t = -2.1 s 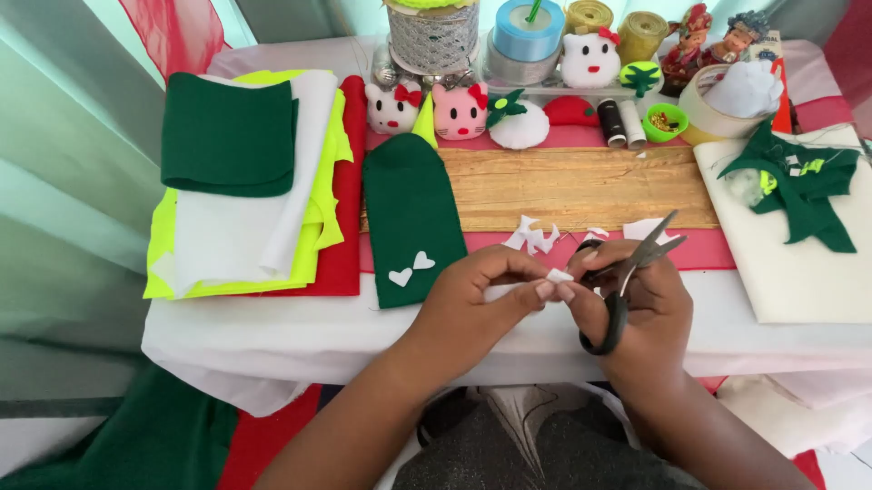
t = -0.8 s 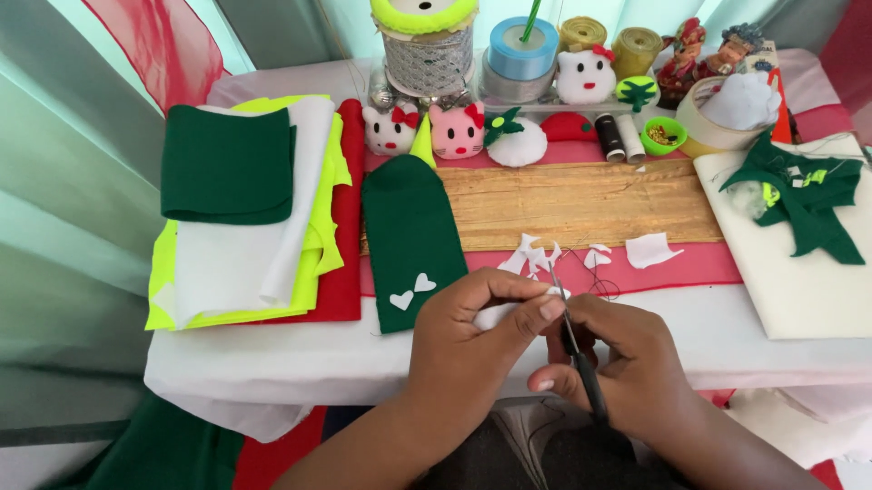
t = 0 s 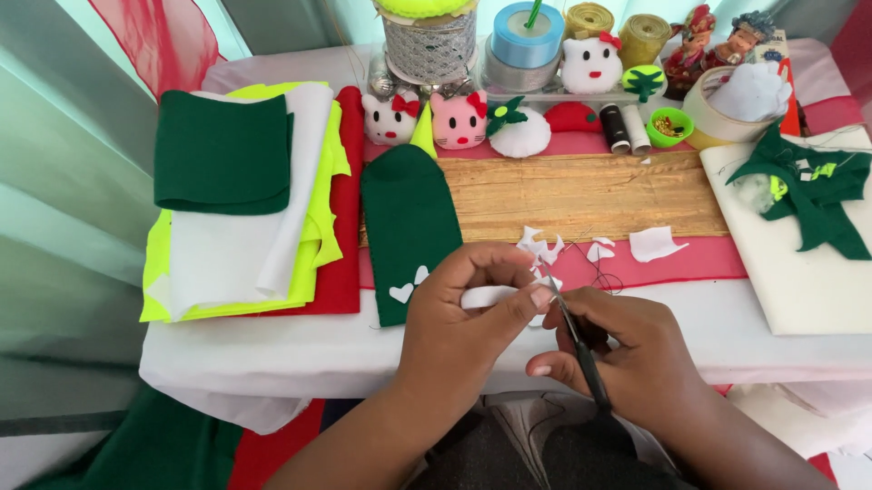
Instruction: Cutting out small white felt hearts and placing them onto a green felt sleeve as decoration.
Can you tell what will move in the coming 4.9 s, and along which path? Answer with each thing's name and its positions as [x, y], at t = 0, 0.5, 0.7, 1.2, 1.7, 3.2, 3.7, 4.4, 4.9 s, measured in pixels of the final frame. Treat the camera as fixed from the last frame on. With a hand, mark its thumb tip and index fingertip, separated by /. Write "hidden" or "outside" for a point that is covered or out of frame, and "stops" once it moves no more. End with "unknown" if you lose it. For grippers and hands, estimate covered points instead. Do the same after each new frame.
black-handled scissors: [575, 336] [573, 335] [570, 333] [572, 323] [567, 332] [560, 344] [568, 327] [571, 338] [604, 329]
white felt strip: [507, 293] [506, 276] [507, 279] [509, 287] [509, 289] [540, 275] [540, 250] [545, 265] [515, 245]
left hand: [548, 294]/[531, 269] [536, 288]/[514, 244] [542, 294]/[514, 242] [546, 295]/[518, 254] [548, 297]/[518, 251] [523, 263]/[503, 217] [535, 289]/[508, 229] [539, 296]/[506, 229] [513, 273]/[477, 218]
right hand: [533, 372]/[549, 328] [536, 377]/[551, 337] [529, 377]/[551, 342] [549, 374]/[552, 346] [535, 375]/[552, 347] [523, 386]/[545, 353] [532, 364]/[550, 334] [526, 369]/[548, 342] [560, 371]/[575, 344]

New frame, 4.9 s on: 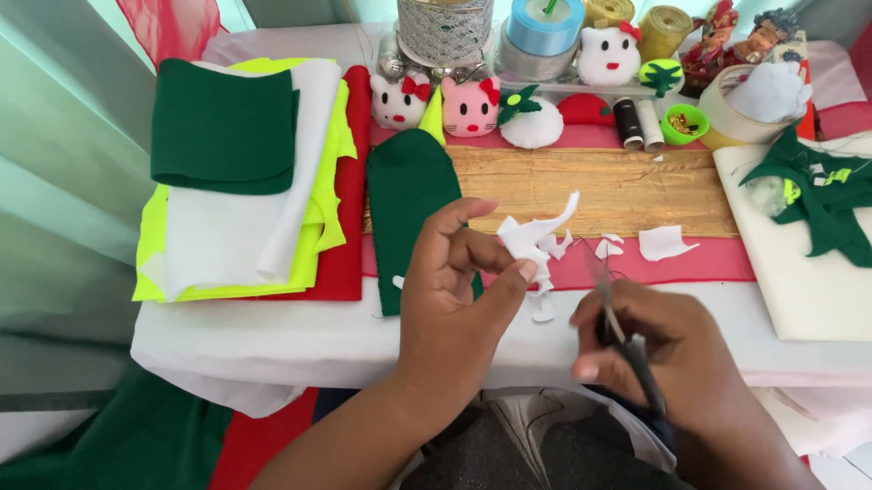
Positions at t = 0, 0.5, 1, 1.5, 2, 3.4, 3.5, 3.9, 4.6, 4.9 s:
black-handled scissors: [616, 327] [583, 342] [599, 337] [596, 327] [601, 335] stops
white felt strip: [531, 237] [556, 254] [581, 259] [572, 261] [573, 267] [571, 277] [571, 277] [569, 280] stops
left hand: [528, 265]/[493, 207] [550, 283]/[519, 223] [564, 292]/[525, 209] [565, 294]/[525, 213] [565, 298]/[530, 218] [552, 299]/[525, 215] [551, 298]/[525, 214] [550, 300]/[526, 214] [549, 308]/[525, 211] [547, 309]/[526, 213]
right hand: [570, 367]/[585, 340] [536, 373]/[554, 343] [556, 371]/[565, 335] [570, 365]/[575, 354] [557, 370]/[575, 341] [564, 375]/[570, 344] [560, 378]/[563, 338] [559, 377]/[571, 346] [569, 383]/[580, 342] [569, 385]/[581, 349]

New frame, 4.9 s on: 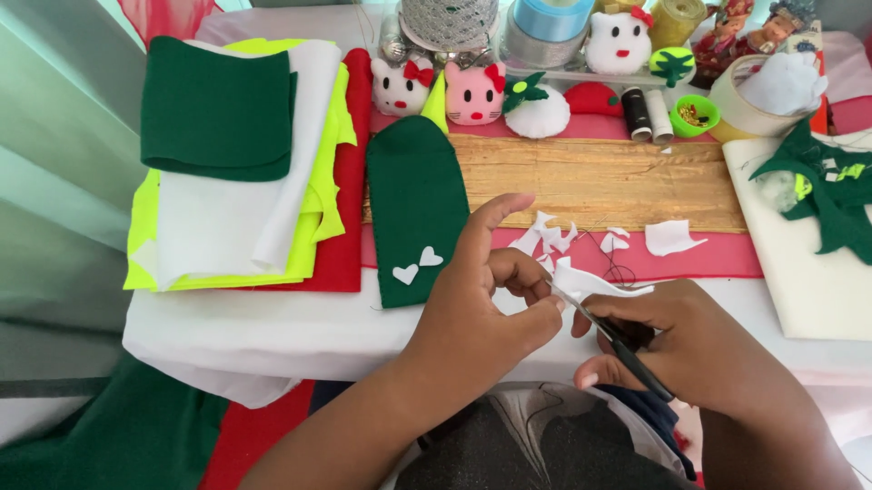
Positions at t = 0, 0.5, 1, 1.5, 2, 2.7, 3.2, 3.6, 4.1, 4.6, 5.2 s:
black-handled scissors: [608, 331] [605, 331] [609, 334] [668, 301] [682, 277] [666, 275] [708, 273] [694, 275] [695, 276] [700, 278] [776, 300]
white felt strip: [583, 282] [584, 274] [590, 231] stops
small white felt heart: hidden hidden hidden [589, 292] [579, 280] [587, 290] [494, 245] [412, 237] [413, 238] stops
left hand: [556, 305]/[534, 205] [558, 305]/[534, 205] [558, 306]/[533, 202] [581, 299]/[582, 286] [574, 291]/[560, 277] [570, 287]/[568, 256] [476, 247]/[495, 236] [390, 231]/[402, 219] [378, 251]/[407, 224] [383, 251]/[402, 232] [398, 245]/[400, 246]
right hand: [573, 382]/[585, 345] [570, 376]/[587, 341] [572, 378]/[595, 348] [598, 315]/[630, 278] [612, 281]/[652, 261] [596, 292]/[625, 270] [656, 292]/[667, 257] [637, 296]/[642, 267] [636, 299]/[644, 269] [639, 298]/[650, 267] [728, 304]/[746, 272]

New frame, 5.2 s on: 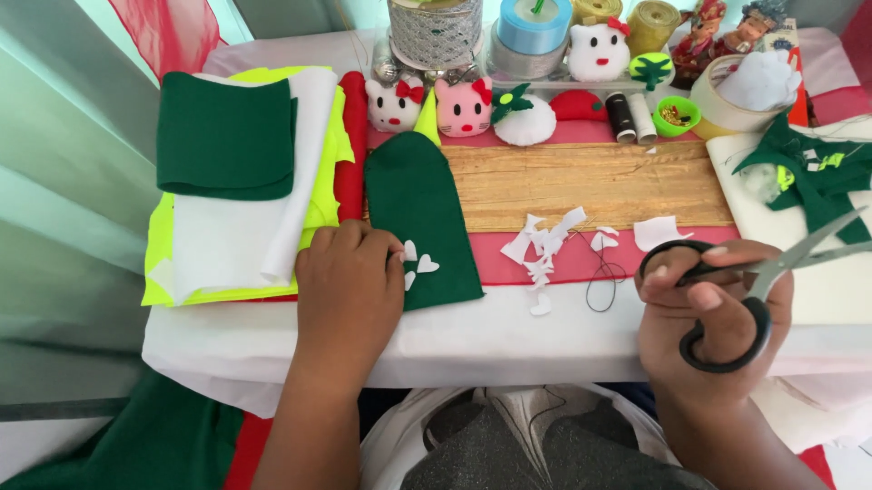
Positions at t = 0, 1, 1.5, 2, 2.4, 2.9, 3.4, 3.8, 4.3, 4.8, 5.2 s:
black-handled scissors: [743, 286] [703, 271] [703, 274] [638, 270] [684, 280] [681, 281] [621, 288] [671, 259] [651, 265] [659, 268] [586, 301]
white felt strip: [563, 227] [581, 260] [568, 287] [582, 301] [609, 268] [588, 268] [562, 293] [581, 263] [568, 262] [577, 253] [528, 225]
left hand: [393, 252]/[395, 254] [545, 265]/[559, 221] [550, 287]/[579, 250] [580, 264]/[606, 219] [590, 292]/[615, 242] [598, 276]/[596, 280] [582, 299]/[569, 305] [584, 280]/[583, 265] [566, 275]/[554, 214] [581, 277]/[561, 210] [536, 248]/[498, 181]
right hand: [699, 291]/[715, 261] [645, 273]/[676, 246] [639, 268]/[679, 239] [582, 281]/[604, 261] [619, 283]/[655, 261] [615, 277]/[658, 255] [598, 297]/[594, 280] [607, 264]/[642, 238] [587, 274]/[619, 249] [594, 272]/[628, 254] [534, 313]/[559, 282]

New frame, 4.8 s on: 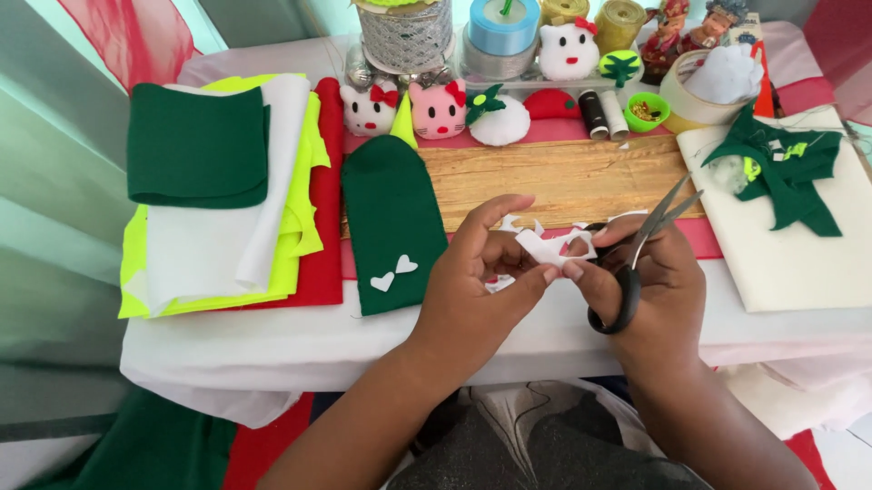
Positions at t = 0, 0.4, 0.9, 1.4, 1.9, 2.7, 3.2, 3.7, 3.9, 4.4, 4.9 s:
black-handled scissors: [631, 259] [563, 295] [554, 289] [551, 289] [546, 286] [554, 286] [561, 292] [577, 296] [584, 295] [592, 295] [613, 287]
white felt strip: [552, 248] [497, 220] [517, 232] [514, 226] [517, 226] [525, 225] [518, 236] [519, 247] [521, 246] [520, 250] [491, 240]
left hand: [555, 271]/[533, 205] [509, 244]/[470, 179] [531, 257]/[498, 186] [522, 254]/[480, 178] [506, 241]/[467, 180] [517, 241]/[520, 235] [513, 252]/[519, 255] [518, 259]/[525, 272] [522, 261]/[525, 271] [523, 271]/[529, 271] [532, 274]/[533, 279]
right hand: [569, 266]/[601, 246] [512, 309]/[536, 277] [509, 321]/[524, 276] [509, 318]/[527, 278] [509, 323]/[532, 289] [513, 311]/[540, 293] [529, 328]/[542, 301] [543, 337]/[558, 301] [551, 338]/[566, 302] [565, 347]/[575, 308] [575, 321]/[580, 289]

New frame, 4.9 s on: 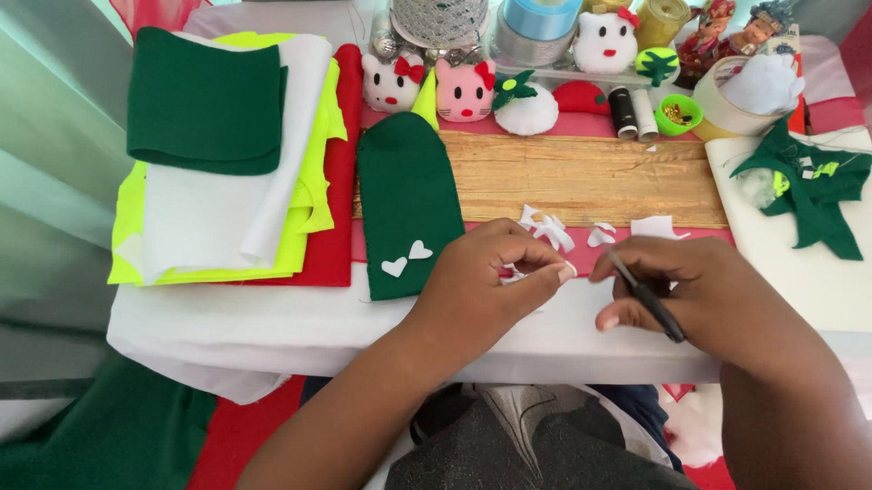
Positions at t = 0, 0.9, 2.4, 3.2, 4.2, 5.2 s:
black-handled scissors: [639, 291] [669, 285] [664, 273] [621, 283] [619, 284] [675, 294]
tiny white felt heart: [570, 269] [589, 277] [466, 235] [421, 231] [408, 223] [594, 304]
left hand: [565, 272]/[563, 277] [584, 282]/[582, 284] [456, 229]/[457, 231] [407, 220]/[414, 223] [388, 222]/[404, 203] [567, 290]/[596, 314]
right hand: [596, 323]/[603, 291] [595, 284]/[629, 268] [597, 278]/[618, 264] [570, 295]/[586, 280] [570, 297]/[587, 280] [604, 309]/[631, 283]

